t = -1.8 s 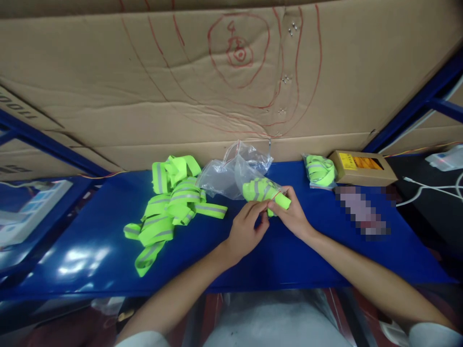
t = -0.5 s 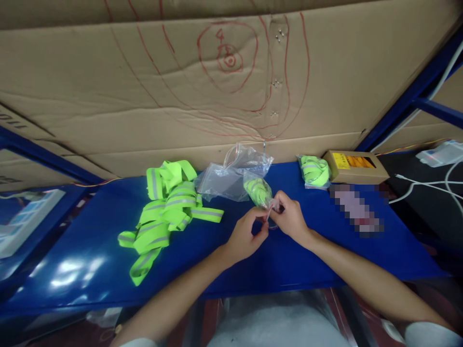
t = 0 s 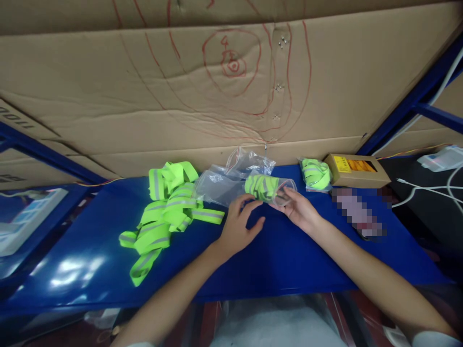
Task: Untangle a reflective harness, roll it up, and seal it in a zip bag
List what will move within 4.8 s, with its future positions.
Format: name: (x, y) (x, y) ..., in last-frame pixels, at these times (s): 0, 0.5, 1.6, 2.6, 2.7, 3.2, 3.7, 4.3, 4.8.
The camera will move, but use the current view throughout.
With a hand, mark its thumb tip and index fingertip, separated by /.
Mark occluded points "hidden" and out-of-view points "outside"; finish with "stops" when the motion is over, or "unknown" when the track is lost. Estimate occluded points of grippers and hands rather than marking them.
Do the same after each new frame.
zip bag with rolled reflective harness: (266, 189) (255, 200) (255, 217) (257, 231) (258, 233) (265, 235) (263, 232) (261, 229) (259, 224)
left hand: (260, 216)/(260, 202) (242, 208)/(238, 203) (238, 201)/(237, 200) (250, 217)/(251, 211) (251, 218)/(251, 212) (255, 225)/(256, 222) (250, 219)/(251, 216) (246, 214)/(247, 210) (243, 211)/(244, 208)
right hand: (282, 187)/(283, 190) (268, 221)/(269, 212) (278, 201)/(283, 204) (256, 215)/(254, 206) (250, 216)/(249, 210) (254, 208)/(262, 214) (260, 210)/(259, 212) (269, 215)/(269, 215) (274, 207)/(270, 211)

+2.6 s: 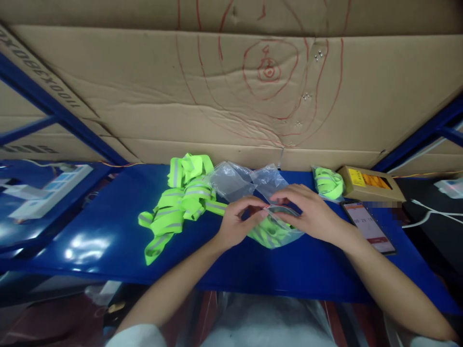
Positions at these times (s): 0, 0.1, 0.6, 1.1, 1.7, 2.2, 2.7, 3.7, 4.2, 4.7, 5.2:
zip bag with rolled reflective harness: (273, 228) (275, 230) (282, 233) (280, 230) (277, 227) (275, 222) (263, 212) (259, 210) (258, 210) stops
left hand: (268, 214)/(268, 209) (269, 215)/(268, 210) (271, 223)/(273, 219) (267, 216)/(268, 214) (263, 211)/(265, 208) (262, 207)/(261, 205) (248, 193)/(246, 194) (252, 193)/(249, 190) (251, 191)/(249, 191) (255, 196)/(254, 197) (255, 199)/(255, 196)
right hand: (274, 213)/(272, 205) (269, 213)/(268, 207) (275, 205)/(281, 213) (280, 208)/(277, 211) (286, 215)/(286, 215) (291, 208)/(286, 212) (292, 200)/(288, 202) (288, 199)/(290, 201) (280, 197)/(284, 200) (277, 201)/(278, 200) (269, 201)/(271, 200)

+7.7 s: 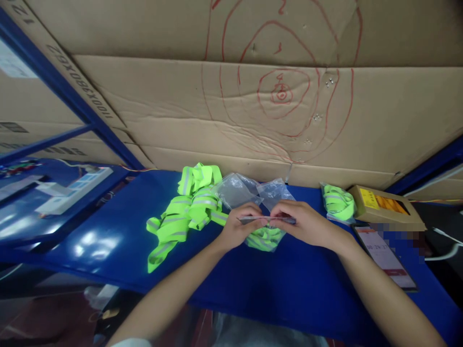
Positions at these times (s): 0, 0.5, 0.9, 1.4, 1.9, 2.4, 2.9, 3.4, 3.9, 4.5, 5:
zip bag with rolled reflective harness: (265, 235) (268, 228) (272, 230) (271, 227) (273, 230) (291, 235) (305, 190) (314, 199) (302, 197) (311, 205) (318, 201)
zip bag with rolled reflective harness: (339, 203) (339, 203) (339, 203) (339, 203) (339, 203) (339, 203) (339, 203) (339, 203) (343, 194) (340, 204) (340, 200)
left hand: (268, 222)/(263, 225) (263, 216)/(261, 215) (264, 218)/(267, 216) (256, 206)/(259, 208) (247, 198)/(259, 194) (278, 237)/(279, 227) (305, 190)/(295, 186) (315, 199)/(306, 189) (300, 198)/(292, 190) (307, 212)/(300, 196) (315, 215)/(306, 195)
right hand: (270, 224)/(272, 223) (284, 214)/(283, 216) (289, 212)/(289, 213) (292, 216)/(286, 201) (299, 238)/(290, 223) (311, 226)/(308, 211) (279, 268)/(271, 266) (297, 253)/(291, 252) (352, 204)/(348, 197) (347, 211)/(349, 202) (340, 212)/(341, 201)

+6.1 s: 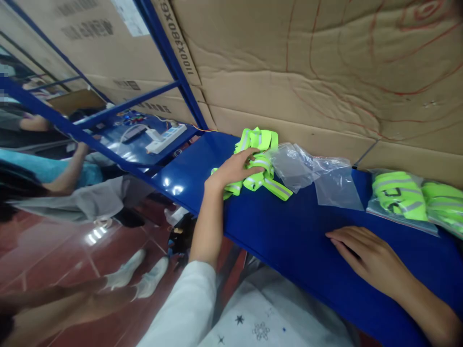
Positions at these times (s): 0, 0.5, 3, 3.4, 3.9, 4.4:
neon reflective harness with black buckles: (230, 185) (235, 179) (326, 216) (361, 220) (370, 234) (338, 233)
left hand: (259, 169)/(258, 153) (242, 197)/(235, 173) (326, 202)/(327, 211) (324, 213)/(327, 221) (318, 224)/(321, 224) (308, 221)/(308, 218)
right hand: (336, 246)/(326, 239) (335, 253)/(323, 244) (336, 247)/(328, 225) outside/(429, 151) outside (418, 173)/(409, 166)

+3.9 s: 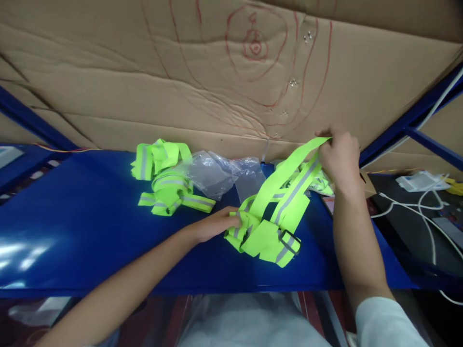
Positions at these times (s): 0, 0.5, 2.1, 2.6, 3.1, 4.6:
neon reflective harness with black buckles: (271, 217) (256, 225) (247, 236) (237, 254) (233, 248) (230, 235)
left hand: (240, 224)/(244, 222) (233, 225)/(236, 220) (236, 289)/(247, 262) (224, 312)/(235, 296) (194, 332)/(201, 334) (182, 281)/(165, 264)
right hand: (324, 143)/(315, 135) (294, 159)/(290, 154) unknown

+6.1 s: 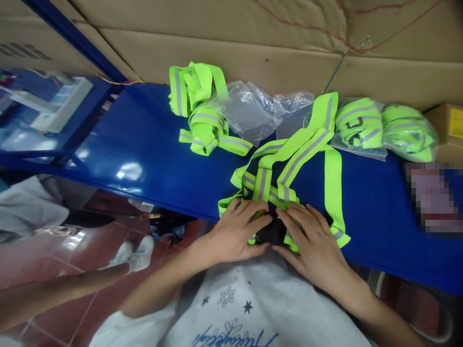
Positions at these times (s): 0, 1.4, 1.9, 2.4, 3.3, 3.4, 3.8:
neon reflective harness with black buckles: (293, 178) (277, 191) (266, 186) (260, 208) (265, 196) (267, 192) (285, 172)
left hand: (270, 243)/(271, 219) (181, 205)/(193, 182) (34, 136)/(85, 130) (131, 179)/(121, 165) (244, 153)/(250, 122) (274, 150)/(294, 102) (306, 128)/(314, 119)
right hand: (276, 246)/(276, 212) (354, 223)/(337, 206) unknown

